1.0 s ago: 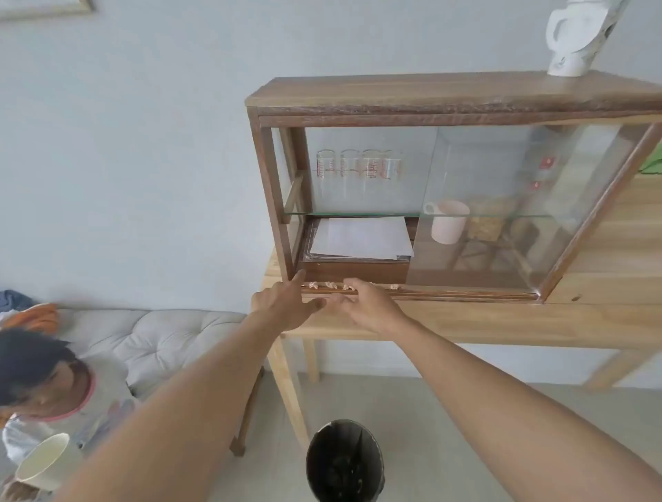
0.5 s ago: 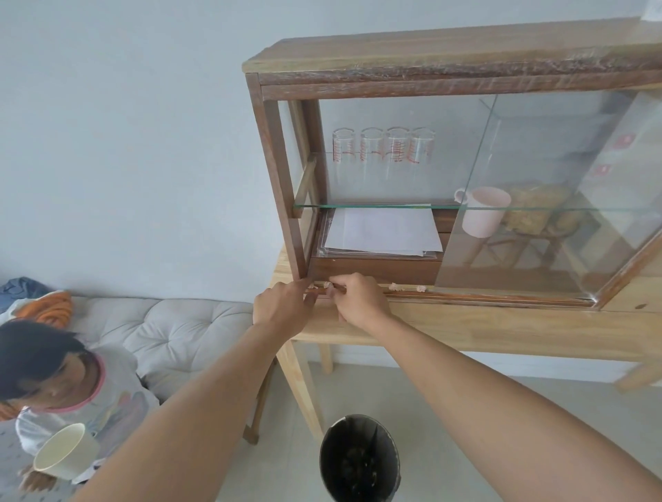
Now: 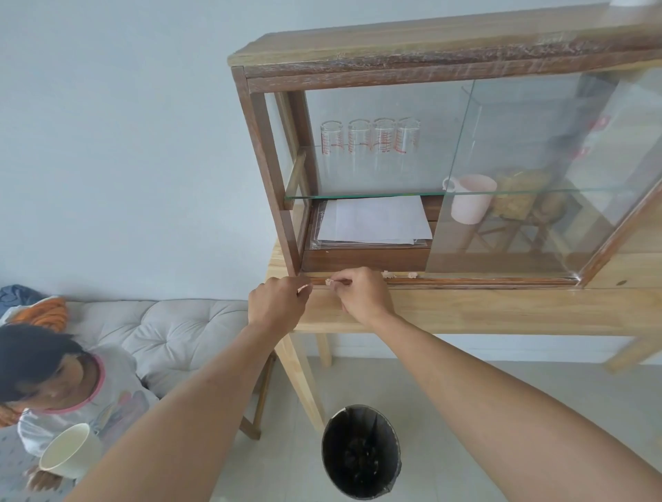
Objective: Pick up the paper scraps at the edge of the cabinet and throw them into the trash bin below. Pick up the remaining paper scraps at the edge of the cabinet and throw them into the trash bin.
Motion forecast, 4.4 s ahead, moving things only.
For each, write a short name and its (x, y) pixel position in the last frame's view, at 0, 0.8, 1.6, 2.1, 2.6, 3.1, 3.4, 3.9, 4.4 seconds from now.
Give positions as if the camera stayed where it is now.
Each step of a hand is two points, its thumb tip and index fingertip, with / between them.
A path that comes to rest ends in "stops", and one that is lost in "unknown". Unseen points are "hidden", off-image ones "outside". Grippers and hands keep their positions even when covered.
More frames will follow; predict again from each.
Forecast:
small crumpled paper scrap: (302, 289) (332, 383) hidden hidden hidden hidden hidden hidden hidden
small crumpled paper scrap: (330, 282) (386, 393) hidden hidden hidden hidden hidden hidden hidden
small crumpled paper scrap: (341, 274) (341, 274) (341, 274) (341, 274) (341, 274) (339, 277) (335, 281) (330, 327) (341, 389)
small crumpled paper scrap: (363, 277) (363, 277) (363, 277) (363, 277) (363, 277) (362, 276) (362, 277) (379, 322) (396, 403)
left hand: (307, 282)/(309, 281) (340, 377)/(343, 376) (354, 408)/(350, 400) (344, 365)/(335, 342) (335, 292)/(328, 271) (346, 274)/(343, 275) (341, 274)/(341, 271) (338, 321)/(338, 315) (350, 383)/(352, 377)
right hand: (334, 280)/(330, 284) (388, 389)/(388, 398) (392, 413)/(397, 405) (390, 362)/(394, 348) (382, 293)/(385, 279) (366, 277)/(365, 267) (369, 278)/(366, 282) (386, 324)/(383, 326) (397, 400)/(399, 408)

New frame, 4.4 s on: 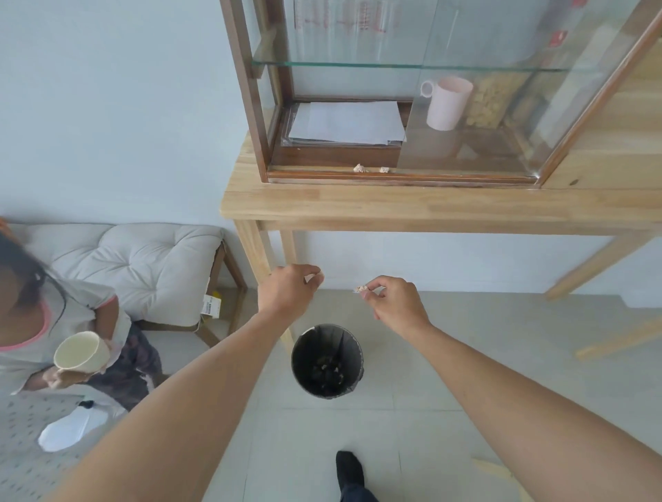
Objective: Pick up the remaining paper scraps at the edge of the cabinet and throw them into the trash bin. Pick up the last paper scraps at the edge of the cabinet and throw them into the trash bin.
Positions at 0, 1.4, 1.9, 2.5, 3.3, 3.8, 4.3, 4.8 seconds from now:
small crumpled paper scrap: (359, 168) (359, 168) (359, 168) (352, 169) (330, 241) (319, 306) (323, 329) hidden
small crumpled paper scrap: (384, 170) (384, 170) (384, 170) (382, 170) (383, 247) (367, 309) (353, 330) hidden
left hand: (318, 270)/(321, 268) (312, 198)/(307, 181) (355, 166)/(352, 152) (360, 165)/(359, 162) (330, 235)/(331, 233) (326, 301)/(328, 299) (321, 318)/(317, 310) (312, 293)/(307, 282)
right hand: (363, 287)/(364, 295) (370, 200)/(373, 195) (379, 176)/(384, 157) (388, 170)/(383, 171) (385, 246)/(379, 249) (370, 309)/(368, 315) (356, 325)/(358, 321) (365, 294)/(369, 286)

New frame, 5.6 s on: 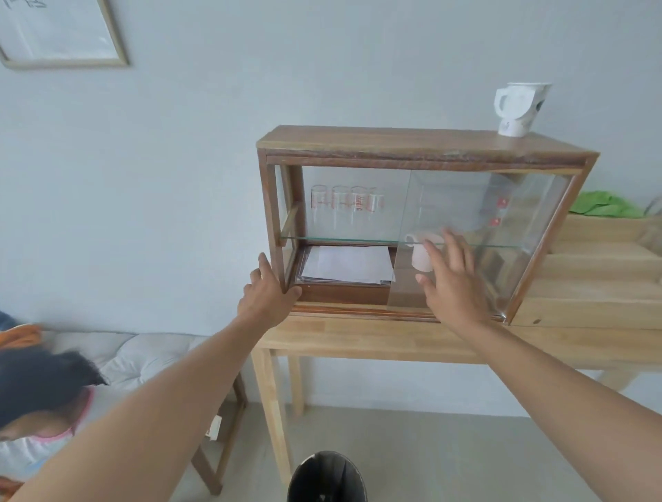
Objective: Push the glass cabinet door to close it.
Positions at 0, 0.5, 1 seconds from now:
sliding glass cabinet door: (471, 242) (473, 246) (386, 245)
right hand: (421, 278)/(428, 244) (434, 277)/(438, 220) (380, 272)/(377, 218)

